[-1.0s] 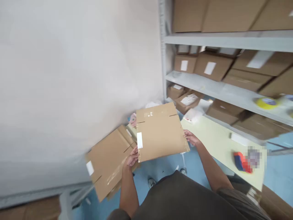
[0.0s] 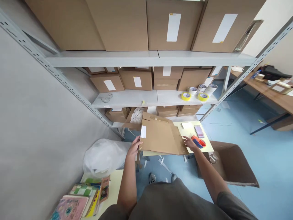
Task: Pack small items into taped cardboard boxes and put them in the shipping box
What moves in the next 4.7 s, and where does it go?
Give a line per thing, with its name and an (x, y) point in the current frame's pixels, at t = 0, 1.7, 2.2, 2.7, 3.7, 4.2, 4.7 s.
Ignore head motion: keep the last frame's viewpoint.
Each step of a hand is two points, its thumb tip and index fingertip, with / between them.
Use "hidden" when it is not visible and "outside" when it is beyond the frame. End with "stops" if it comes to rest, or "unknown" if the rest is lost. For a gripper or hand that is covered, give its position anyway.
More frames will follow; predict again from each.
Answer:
brown cardboard box with white label: (162, 136) (176, 126) (173, 134) (173, 133) (175, 131) (174, 133) (172, 134)
left hand: (143, 142)/(143, 137) (153, 111)/(149, 111) (160, 126)/(153, 125) (159, 131)/(153, 127) (162, 138)/(159, 131) (163, 138)/(161, 134) (161, 134)/(157, 131)
right hand: (184, 143)/(182, 138) (199, 130)/(197, 127) (193, 127)/(190, 123) (192, 123)/(188, 119) (189, 120)/(186, 115) (184, 124)/(185, 114) (192, 124)/(186, 124)

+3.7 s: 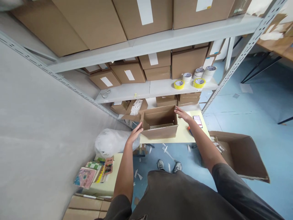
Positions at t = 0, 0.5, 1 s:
right hand: (174, 111)/(174, 106) (169, 115)/(174, 104) (177, 115)/(174, 115)

